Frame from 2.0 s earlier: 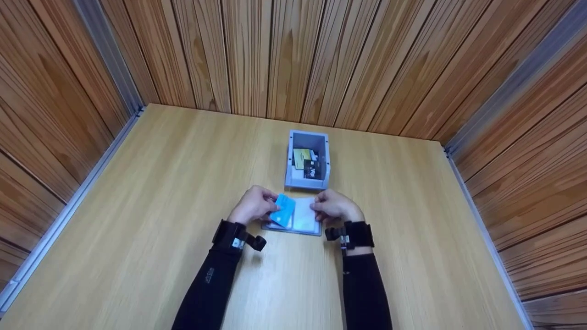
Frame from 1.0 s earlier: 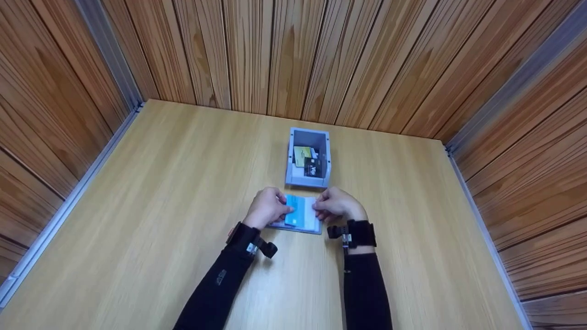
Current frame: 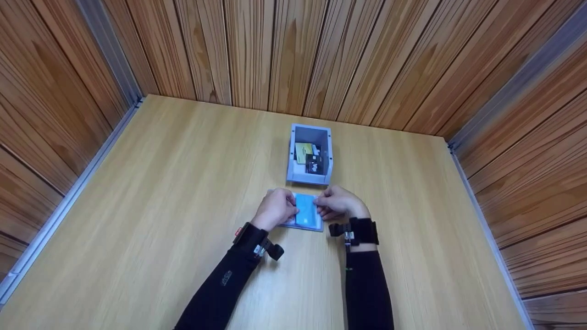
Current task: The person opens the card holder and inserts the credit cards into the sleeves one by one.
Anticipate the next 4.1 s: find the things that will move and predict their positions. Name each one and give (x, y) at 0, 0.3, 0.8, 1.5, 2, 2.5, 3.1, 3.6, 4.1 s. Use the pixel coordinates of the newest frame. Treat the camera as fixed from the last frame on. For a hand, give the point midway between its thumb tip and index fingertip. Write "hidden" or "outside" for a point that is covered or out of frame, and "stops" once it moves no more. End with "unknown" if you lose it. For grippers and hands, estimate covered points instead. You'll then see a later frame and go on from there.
yellow credit card: (305, 153) (305, 153) (305, 153) (305, 153) (305, 153) (305, 153) (307, 144) (310, 136) (323, 148)
left hand: (301, 210) (301, 209) (302, 209) (304, 210) (310, 209) (309, 209) (307, 208) (315, 212) (313, 210)
right hand: (319, 206) (320, 202) (319, 203) (321, 202) (329, 163) (310, 150) (312, 143) (317, 133) (334, 148)

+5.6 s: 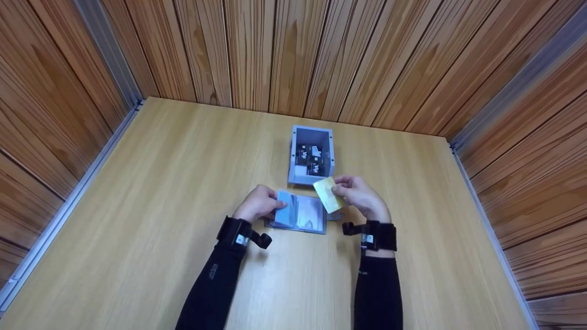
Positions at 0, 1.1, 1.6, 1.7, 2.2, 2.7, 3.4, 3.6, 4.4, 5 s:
yellow credit card: (328, 195) (307, 203) (301, 210) (300, 210) (294, 209) (288, 207) stops
left hand: (287, 208) (285, 208) (286, 208) (286, 208) (287, 207) (288, 208) (290, 207) (291, 207) (273, 198) (278, 205)
right hand: (337, 188) (320, 202) (314, 208) (314, 210) (306, 210) (301, 210) (301, 213) (301, 213) (326, 203) (328, 218)

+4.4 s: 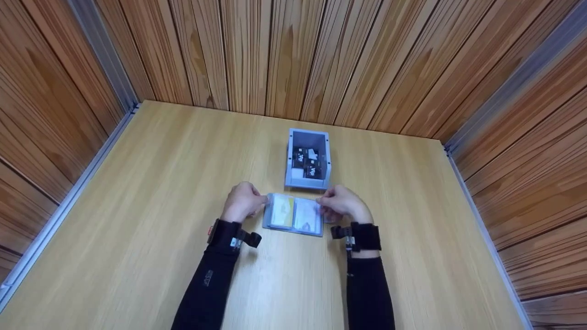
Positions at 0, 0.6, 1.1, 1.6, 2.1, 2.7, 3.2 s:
left hand: (269, 202) (275, 208) (272, 205) (293, 202) (296, 207) (288, 209) (289, 209)
right hand: (323, 206) (324, 221) (316, 221) (310, 220) (314, 216) (304, 214) (303, 212)

